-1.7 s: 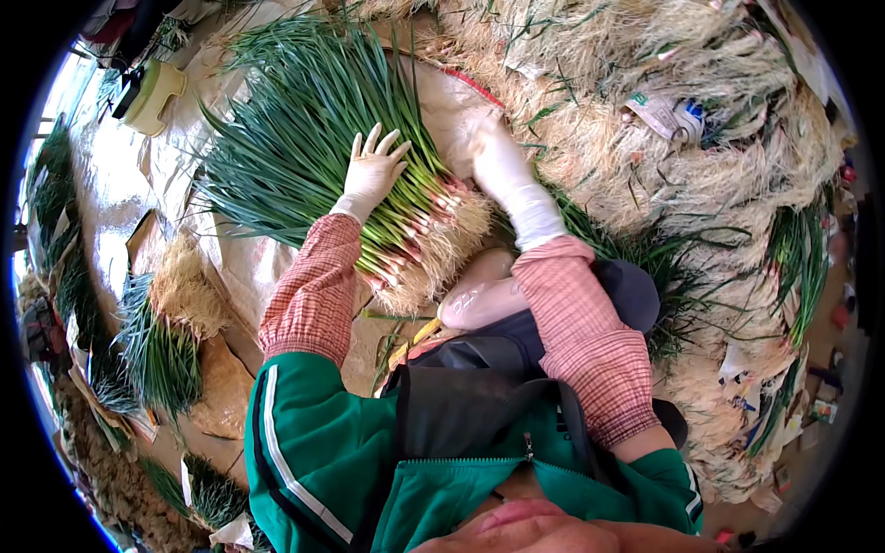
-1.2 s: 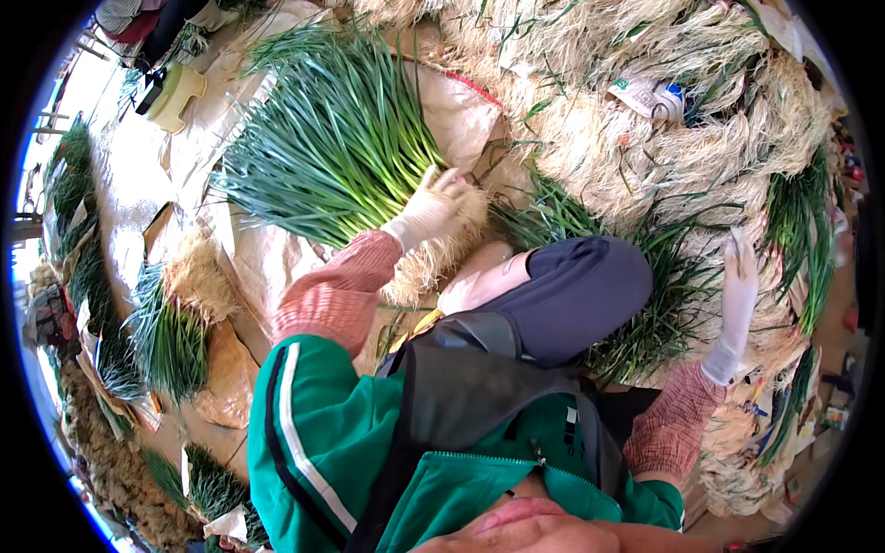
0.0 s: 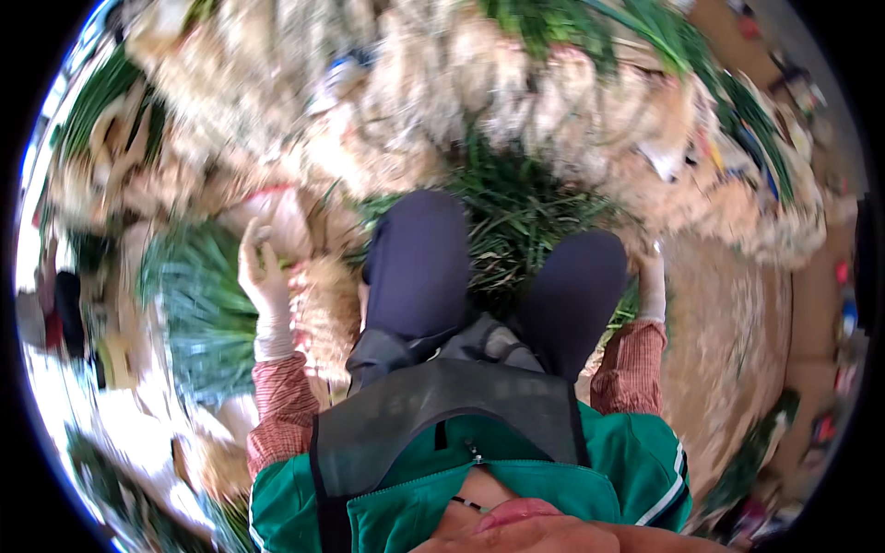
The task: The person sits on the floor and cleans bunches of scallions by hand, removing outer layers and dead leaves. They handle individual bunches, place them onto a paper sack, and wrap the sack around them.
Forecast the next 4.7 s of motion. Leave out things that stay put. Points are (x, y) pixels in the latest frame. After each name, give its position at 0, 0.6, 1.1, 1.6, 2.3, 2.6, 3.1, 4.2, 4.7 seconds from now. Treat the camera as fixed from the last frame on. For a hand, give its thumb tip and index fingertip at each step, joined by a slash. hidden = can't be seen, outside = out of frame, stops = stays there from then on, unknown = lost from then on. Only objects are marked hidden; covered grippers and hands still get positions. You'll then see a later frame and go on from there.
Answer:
small bunch of scallions: (664, 39) (671, 62) (673, 65) (669, 64) (668, 68) (654, 60) (648, 62) (636, 70) (625, 101)
left hand: (268, 246)/(257, 222) (631, 111)/(641, 108) (669, 83)/(674, 98) (663, 64)/(662, 71) (672, 85)/(671, 84) (663, 71)/(662, 75) (654, 76)/(657, 83) (639, 66)/(641, 68) (636, 113)/(631, 126)
right hand: (634, 252)/(636, 240) (692, 71)/(703, 82) (703, 91)/(700, 91) (692, 99)/(696, 105) (694, 95)/(696, 103) (671, 88)/(668, 90) (690, 89)/(683, 87) (665, 110)/(661, 102) (644, 154)/(635, 140)

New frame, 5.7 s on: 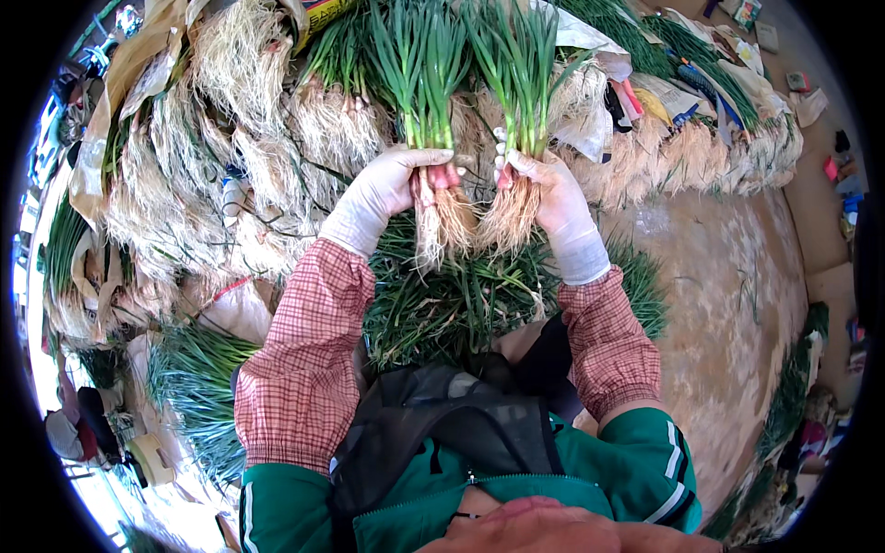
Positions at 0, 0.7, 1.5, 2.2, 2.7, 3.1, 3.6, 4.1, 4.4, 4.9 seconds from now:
small bunch of scallions: (463, 124) (465, 123) (372, 168) (344, 154) (342, 156) (338, 156) (336, 158) (440, 142) (446, 155) (446, 150)
left hand: (447, 149)/(452, 160) (465, 164)/(468, 159) (359, 274)/(373, 248) (323, 264)/(330, 237) (319, 263)/(324, 251) (318, 265)/(323, 248) (318, 240)/(324, 231) (434, 202)/(445, 187) (454, 201)/(456, 197) (455, 201)/(453, 202)
right hand: (519, 154)/(507, 141) (546, 178)/(533, 149) (524, 105)/(521, 96) (535, 68)/(523, 59) (438, 94)/(443, 93) (441, 96)/(444, 91) (558, 117)/(555, 114) (511, 154)/(501, 129) (470, 184)/(465, 175) (474, 178)/(469, 175)

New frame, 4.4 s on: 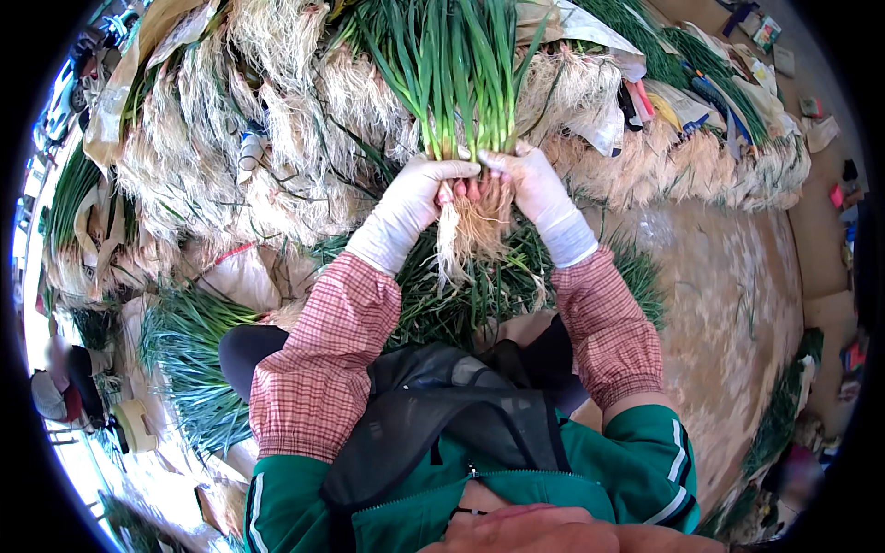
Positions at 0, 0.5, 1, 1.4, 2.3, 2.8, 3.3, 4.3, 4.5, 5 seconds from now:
small bunch of scallions: (467, 124) (467, 121) (446, 117) (434, 115) (354, 89) (133, 323) (238, 355) (249, 354) hidden hidden
beige sack with red print: (242, 276) (242, 276) (242, 276) (242, 276) (242, 276) (242, 276) (242, 276) (242, 276) (242, 276) (223, 451)
left hand: (472, 166)/(473, 164) (472, 167)/(470, 169) (448, 147)/(456, 157) (437, 150)/(445, 149) (374, 106)/(386, 116) (149, 323)/(151, 315) (255, 362)/(261, 362) (243, 350)/(237, 343) (233, 360)/(223, 353) (326, 469)/(336, 466)
right hand: (487, 154)/(482, 147) (492, 149)/(487, 147) (496, 128)/(491, 124) (497, 136)/(487, 129) (364, 88)/(353, 80) (131, 316)/(141, 320) (250, 361)/(264, 360) (282, 307)/(270, 304) (293, 284)/(290, 282) (271, 287)/(265, 283)

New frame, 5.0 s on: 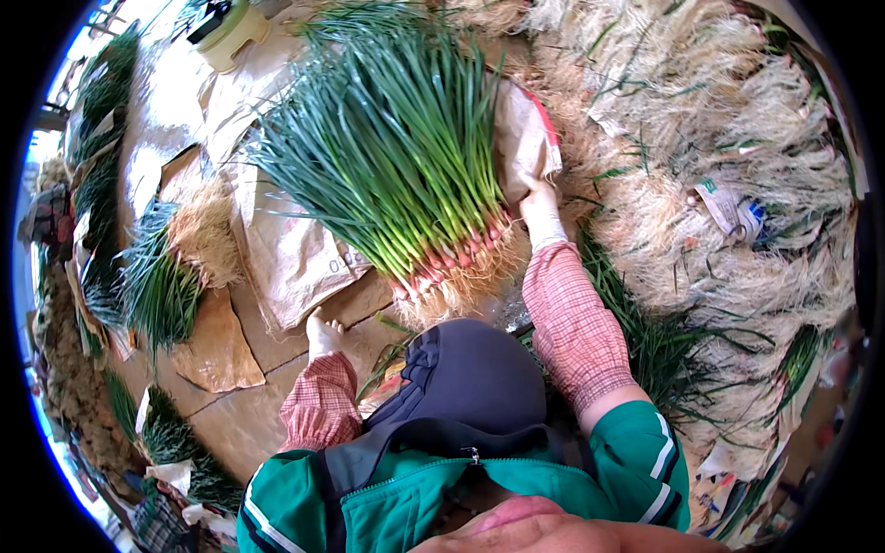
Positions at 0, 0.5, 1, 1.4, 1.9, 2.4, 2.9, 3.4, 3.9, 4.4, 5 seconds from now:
large bundle of cleaned scallions: (401, 173) (401, 173) (399, 154) (427, 244) (373, 287) (333, 369) (277, 441) (268, 491) (314, 443) (309, 439) (314, 448)
beige sack with red print: (304, 256) (290, 260) (278, 208) (359, 166) (348, 197) (307, 256) (195, 281) (160, 413) (261, 459) stops
left hand: (316, 307)/(323, 311) (271, 304)/(261, 300) (392, 224)/(406, 209) (424, 181)/(424, 182) (314, 208)/(317, 205) (270, 297)/(270, 297) (138, 384)/(138, 374) (167, 509)/(160, 502) (260, 473)/(257, 467) (270, 463)/(271, 449) (280, 466)/(280, 452)
right hand: (520, 184)/(520, 172) (547, 171)/(543, 163) (483, 186)/(486, 172) (493, 243)/(481, 215) (649, 298)/(647, 284) (645, 289)/(645, 274) (630, 278)/(628, 268) (628, 268)/(625, 267) (639, 237)/(636, 233) (594, 220)/(592, 207) (325, 279)/(327, 269)

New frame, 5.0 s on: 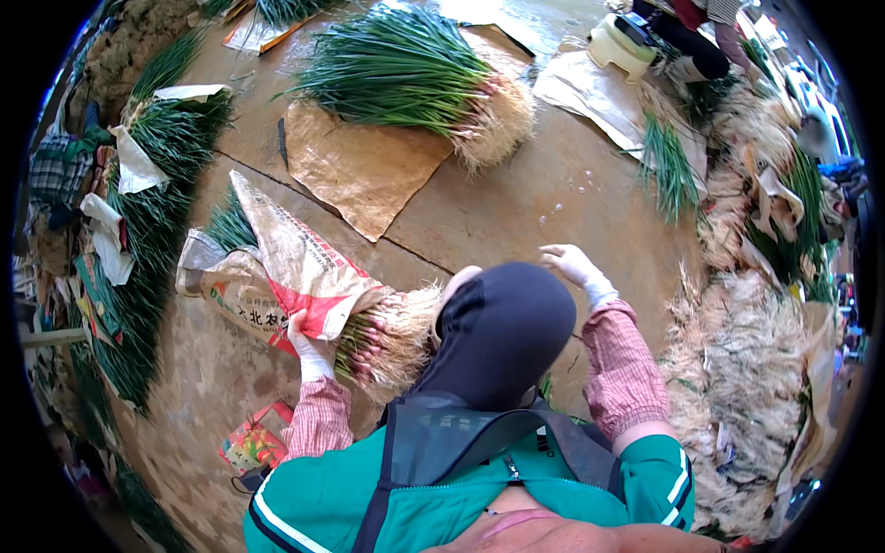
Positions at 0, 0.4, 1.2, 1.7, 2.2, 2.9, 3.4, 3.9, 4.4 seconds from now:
large bundle of cleaned scallions: (362, 339) (373, 349) (405, 198) (433, 166) (416, 140) (415, 146) (433, 151) stops
beige sack with red print: (283, 276) (298, 277) (335, 121) (358, 96) (346, 78) (346, 93) (356, 113) stops
tan and black sack: (362, 166) (362, 166) (371, 116) (399, 48) (399, 48) (399, 48) (399, 48) (399, 48) hidden
left hand: (300, 313)/(311, 301) (299, 336)/(301, 333) (350, 160)/(356, 157) (377, 139)/(369, 135) (359, 109)/(357, 104) (404, 109)/(367, 87) (399, 119)/(371, 98) (437, 182)/(420, 158) (502, 266)/(499, 258)
right hand: (543, 259)/(540, 252) (425, 200)/(422, 188) (429, 126)/(416, 125) (511, 120)/(503, 122) (505, 100)/(512, 101) (546, 292)/(548, 281) (656, 368)/(664, 356) (549, 537)/(552, 537) (427, 500)/(425, 498)

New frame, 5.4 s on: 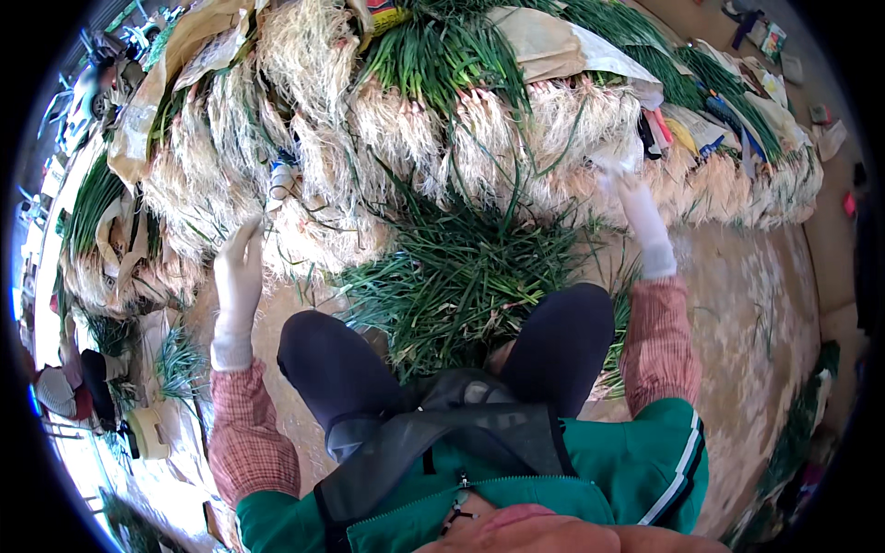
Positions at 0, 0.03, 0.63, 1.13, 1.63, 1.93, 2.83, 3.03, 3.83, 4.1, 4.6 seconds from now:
plain beige sack: (539, 44) (539, 44) (533, 40) (526, 62) (508, 102) (522, 107) (518, 123) (513, 151) (514, 225) (529, 231) (580, 234)
loose heap of uncleaned scallions: (440, 69) (440, 69) (440, 69) (423, 54) (415, 53) (440, 45) (420, 35) (414, 38) (408, 115) stops
left hand: (257, 252)/(257, 236) (269, 232)/(272, 214) (511, 155)/(540, 135) (393, 109)/(410, 95) (387, 115)/(407, 97) (452, 109)/(466, 99) (388, 70)/(390, 56) (381, 71)/(384, 63) (367, 191)/(360, 182) (402, 181)/(413, 179) (489, 260)/(497, 250)
right hand: (612, 190)/(606, 184) (605, 172)/(598, 164) (554, 55)/(555, 56) (568, 102)/(560, 67) (547, 165)/(541, 157) (537, 179)/(531, 181) (563, 215)/(555, 208) (561, 272)/(552, 254) (673, 327)/(664, 308) (689, 319)/(686, 298) (788, 277)/(787, 262)

